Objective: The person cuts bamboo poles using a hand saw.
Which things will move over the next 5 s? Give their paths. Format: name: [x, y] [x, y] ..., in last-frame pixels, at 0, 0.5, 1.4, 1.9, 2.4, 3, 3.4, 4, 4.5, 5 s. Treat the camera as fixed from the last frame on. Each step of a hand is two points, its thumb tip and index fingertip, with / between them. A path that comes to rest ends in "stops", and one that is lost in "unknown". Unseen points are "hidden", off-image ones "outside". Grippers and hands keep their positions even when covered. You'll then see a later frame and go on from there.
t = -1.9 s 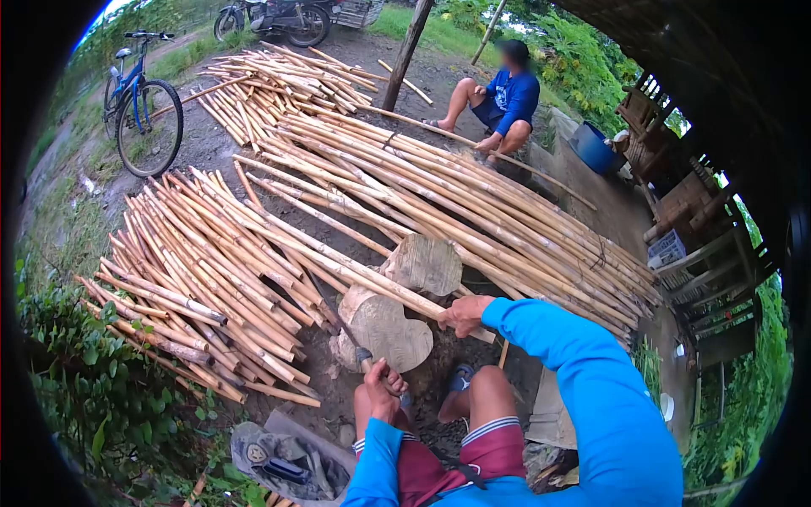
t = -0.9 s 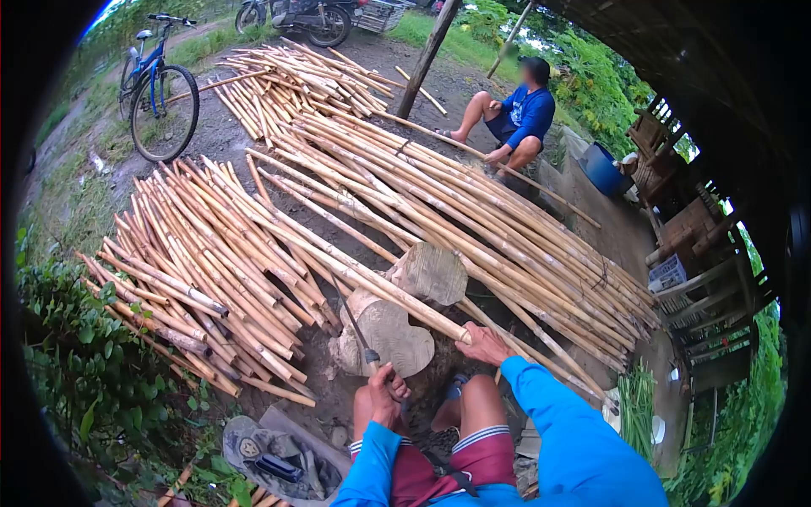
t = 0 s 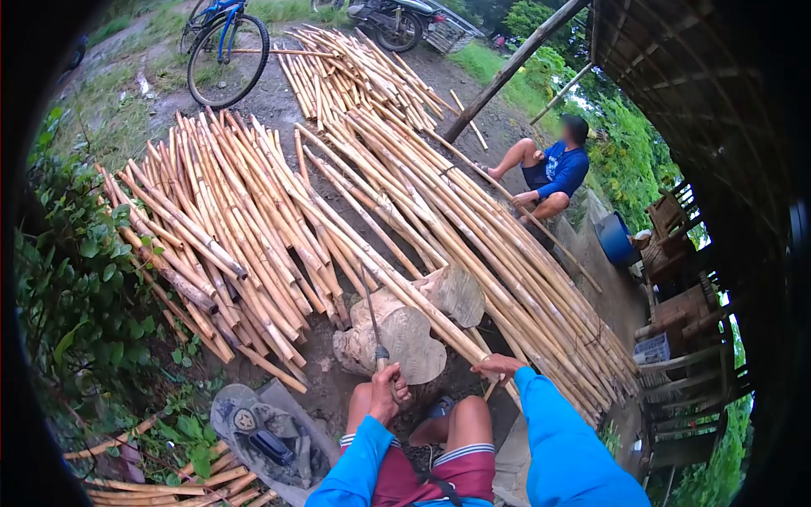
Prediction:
hand saw: [375, 330] [378, 329] [380, 326] [381, 328] [381, 327] [376, 325] [381, 325] [404, 334] [411, 339] [412, 343]
shorter bamboo pole: [370, 253] [371, 257] [371, 255] [374, 256] [375, 254] [370, 254] [375, 254] [419, 289] [419, 303] [429, 309]
left hand: [396, 364]/[394, 376] [398, 364]/[397, 376] [398, 363]/[397, 375] [398, 364]/[398, 375] [399, 363]/[398, 375] [396, 362]/[395, 374] [399, 362]/[398, 373] [417, 376]/[414, 381] [425, 380]/[423, 384] [422, 382]/[421, 380]
right hand: [473, 370]/[479, 373] [470, 369]/[475, 373] [473, 371]/[479, 375] [471, 371]/[477, 374] [469, 371]/[475, 374] [465, 364]/[471, 368] [469, 366]/[478, 373] [516, 410]/[530, 423] [484, 435]/[495, 424] [454, 446]/[460, 437]

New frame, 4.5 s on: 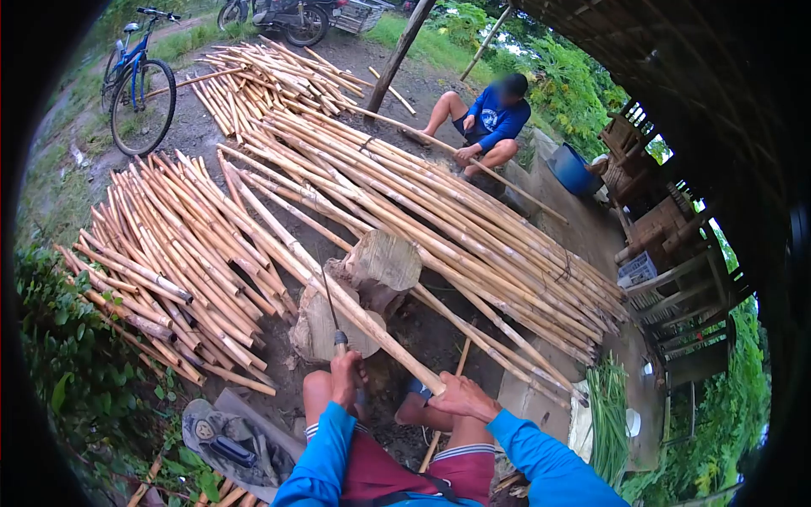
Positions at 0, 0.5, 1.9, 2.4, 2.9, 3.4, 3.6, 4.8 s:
hand saw: [333, 316] [338, 320] [344, 332] [338, 336] [260, 332] [184, 288] [180, 307] [304, 317]
shorter bamboo pole: [317, 276] [335, 280] [336, 295] [313, 294] [228, 296] [195, 282] [192, 278] hidden
left hand: [358, 353]/[359, 358] [358, 357]/[360, 355] [373, 366]/[380, 356] [375, 369]/[384, 354] [304, 367]/[314, 344] [212, 315]/[217, 309] [217, 332]/[215, 318] [337, 356]/[334, 352]
right hand: [432, 401]/[447, 386] [409, 418]/[418, 406] [438, 432]/[447, 418] [448, 427]/[458, 413] [403, 417]/[413, 401] [293, 385]/[307, 368] [284, 384]/[291, 363] [438, 366]/[433, 367]

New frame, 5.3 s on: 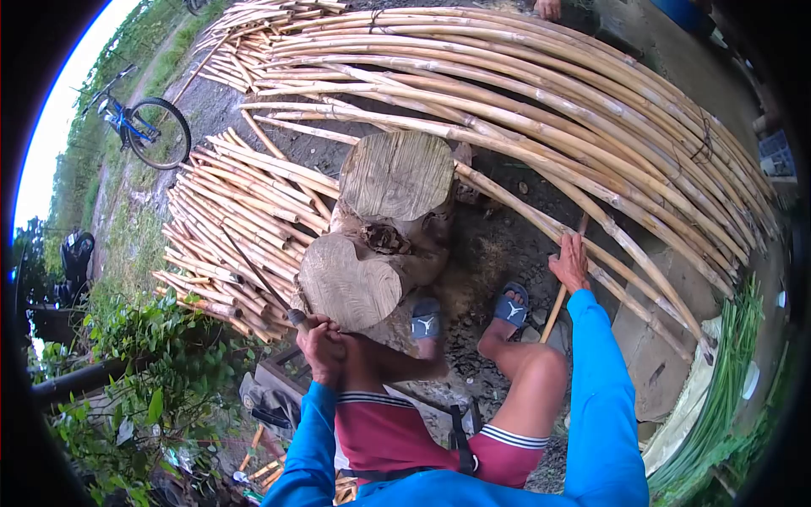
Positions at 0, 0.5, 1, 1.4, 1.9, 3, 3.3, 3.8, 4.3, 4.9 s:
hand saw: [272, 292] [282, 296] [283, 290] [279, 278] [280, 292] [300, 311] [291, 286] [354, 312] [442, 316] [460, 314]
long tapered bamboo pole: [469, 136] [469, 136] [508, 169] [472, 138] [457, 162] [527, 296] [542, 303] [499, 287] [441, 259] [495, 278]
left hand: [321, 326]/[321, 318] [320, 319]/[322, 313] [324, 316]/[321, 311] [323, 321]/[327, 314] [319, 328]/[323, 321] [327, 328]/[330, 321] [329, 320]/[335, 320] [368, 350]/[366, 339] [437, 371]/[435, 359] [442, 360]/[445, 363]
right hand: [553, 255]/[561, 241] [567, 213]/[574, 199] [566, 208]/[577, 189] [574, 234]/[585, 223] [598, 265]/[604, 240] [627, 361]/[634, 351] [618, 358]/[629, 350] [593, 352]/[612, 336] [500, 294]/[512, 287] [500, 293]/[517, 297]

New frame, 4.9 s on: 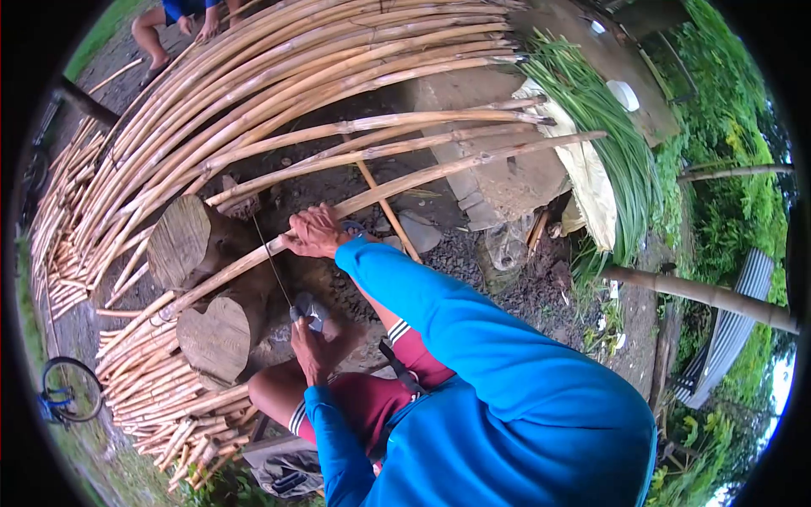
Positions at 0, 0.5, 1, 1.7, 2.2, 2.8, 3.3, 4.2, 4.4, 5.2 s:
hand saw: [279, 279] [279, 281] [284, 281] [284, 284] [268, 244] [294, 299] [291, 295] [286, 275] [285, 271] [295, 301]
long tapered bamboo pole: [298, 234] [280, 242] [252, 261] [279, 243] [293, 238] [284, 241] [281, 242] stops
left hand: [300, 319]/[312, 320] [300, 320]/[307, 324] [305, 321]/[305, 320] [312, 327]/[316, 335] [294, 285]/[296, 297] [320, 341]/[318, 353] [315, 334]/[321, 343] [311, 324]/[312, 332] [314, 320]/[313, 323] [314, 331]/[320, 341]
right hand: [284, 239]/[301, 229] [276, 244]/[293, 232] [271, 247]/[286, 240] [271, 245]/[287, 240] [276, 245]/[289, 237] [298, 242]/[302, 231] stops

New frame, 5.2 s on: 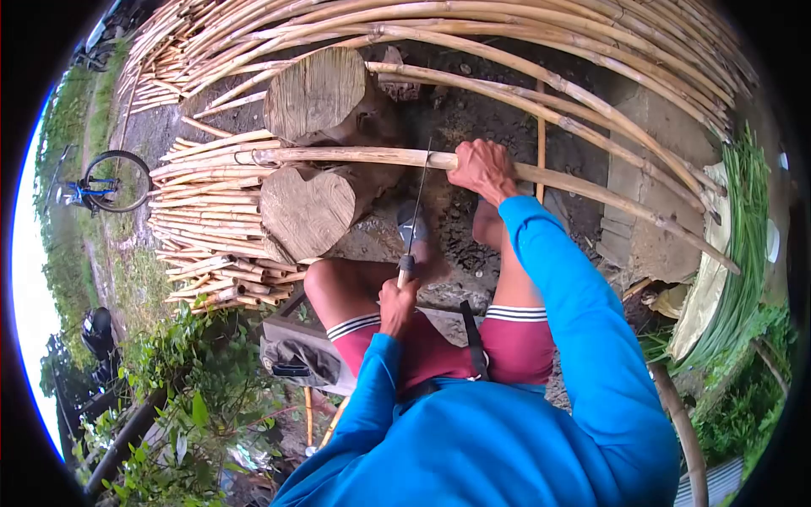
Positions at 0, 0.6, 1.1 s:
hand saw: [416, 222] [425, 171] [415, 224]
left hand: [419, 264]/[415, 273] [423, 240]/[419, 243] [413, 273]/[411, 274]

